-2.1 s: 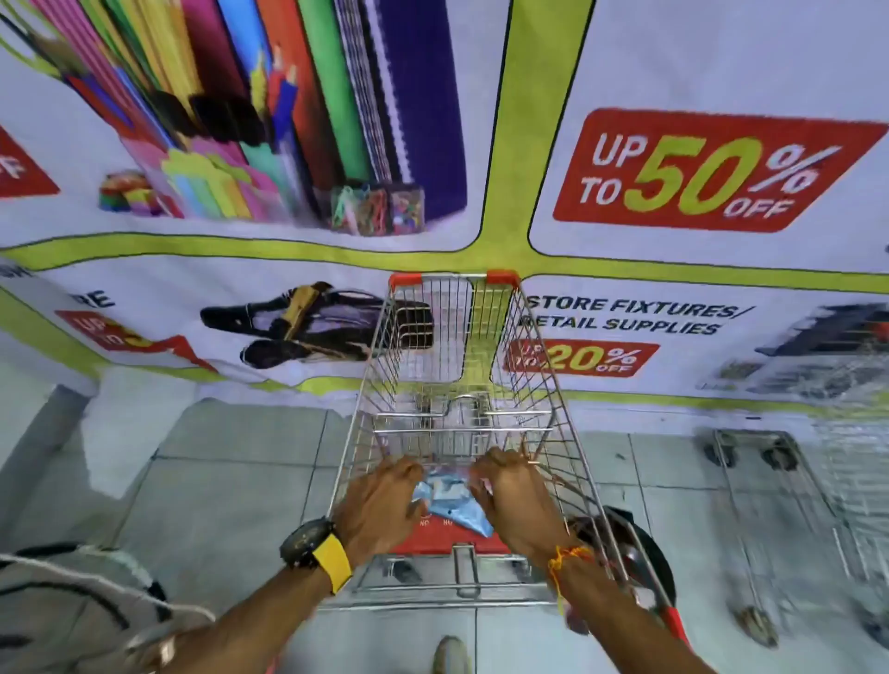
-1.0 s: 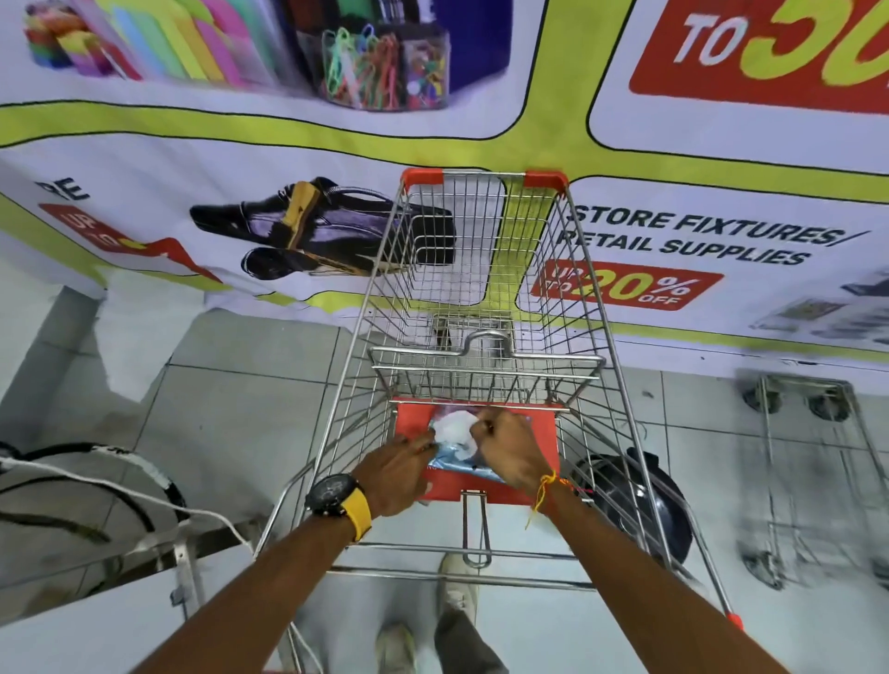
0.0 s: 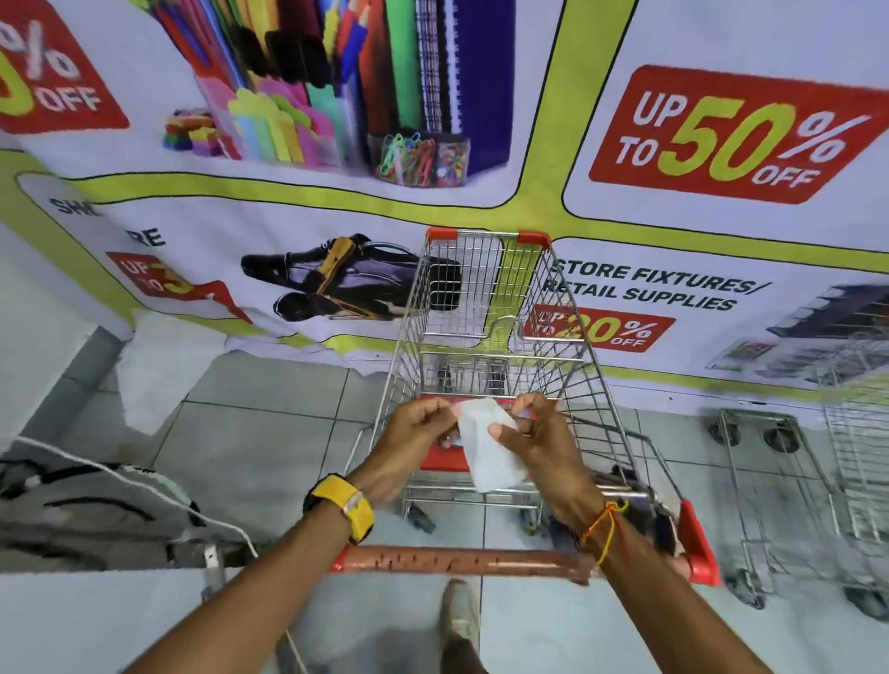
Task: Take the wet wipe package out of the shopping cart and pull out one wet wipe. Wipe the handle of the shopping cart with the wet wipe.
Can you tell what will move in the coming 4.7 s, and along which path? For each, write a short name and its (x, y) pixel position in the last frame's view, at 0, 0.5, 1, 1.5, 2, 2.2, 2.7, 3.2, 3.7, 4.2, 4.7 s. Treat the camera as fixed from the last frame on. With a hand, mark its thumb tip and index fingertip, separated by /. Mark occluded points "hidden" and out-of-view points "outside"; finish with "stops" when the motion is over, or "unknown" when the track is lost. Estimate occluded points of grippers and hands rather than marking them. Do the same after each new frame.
white wet wipe: (488, 442) (463, 529) (452, 559) (473, 542) (485, 576) (481, 586) (447, 566) (484, 561) (661, 574) (437, 561) (577, 571)
left hand: (456, 411)/(467, 425) (444, 489)/(458, 492) (443, 534)/(459, 530) (409, 525)/(418, 521) (398, 602)/(399, 596) (403, 600)/(406, 598) (337, 495)/(354, 483) (346, 479)/(358, 458) (349, 476)/(362, 462) (340, 477)/(355, 453) (345, 481)/(361, 463)
right hand: (490, 430)/(509, 422) (473, 499)/(456, 504) (459, 551)/(463, 542) (545, 533)/(533, 534) (593, 605)/(606, 594) (505, 592)/(495, 562) (385, 575)/(374, 545) (444, 564)/(422, 541) (626, 565)/(617, 547) (380, 560)/(373, 540) (520, 568)/(511, 550)

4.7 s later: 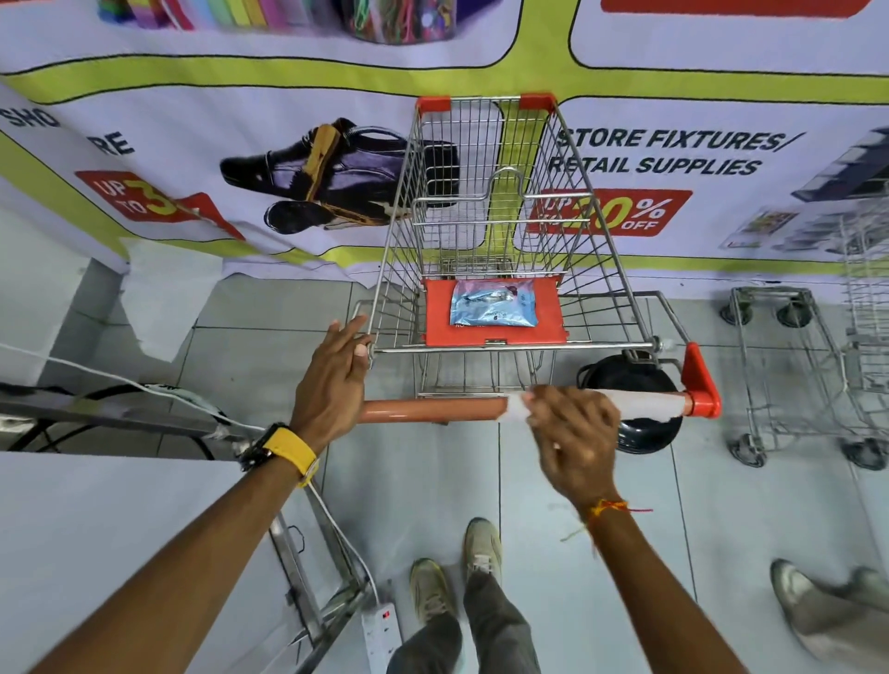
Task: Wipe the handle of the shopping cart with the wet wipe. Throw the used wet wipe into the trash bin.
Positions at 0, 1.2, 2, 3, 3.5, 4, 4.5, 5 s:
white wet wipe: (594, 404) (494, 410) (506, 405) (450, 408) (615, 403) (683, 394) (716, 379) (825, 406)
left hand: (360, 342)/(373, 329) (362, 346)/(378, 333) (364, 342)/(375, 326) (354, 342)/(371, 331) (357, 342)/(369, 327) (372, 344)/(374, 327) (527, 325)/(517, 293) (700, 318)/(694, 287)
right hand: (538, 408)/(529, 394) (441, 414)/(438, 388) (458, 407)/(454, 391) (380, 414)/(388, 399) (541, 409)/(543, 388) (650, 399)/(630, 379) (765, 346)/(751, 323) (876, 424)/(862, 411)

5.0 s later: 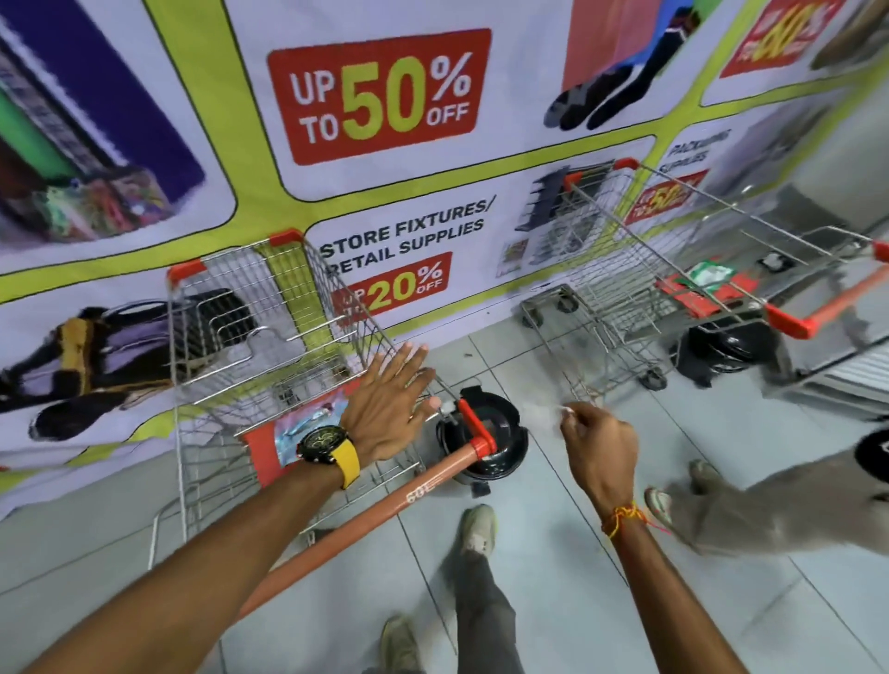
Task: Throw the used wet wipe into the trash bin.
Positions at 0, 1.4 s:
white wet wipe: (543, 416) (528, 375)
left hand: (436, 397)/(431, 368) (517, 322)/(506, 301)
right hand: (570, 415)/(562, 409) (546, 401)/(536, 393)

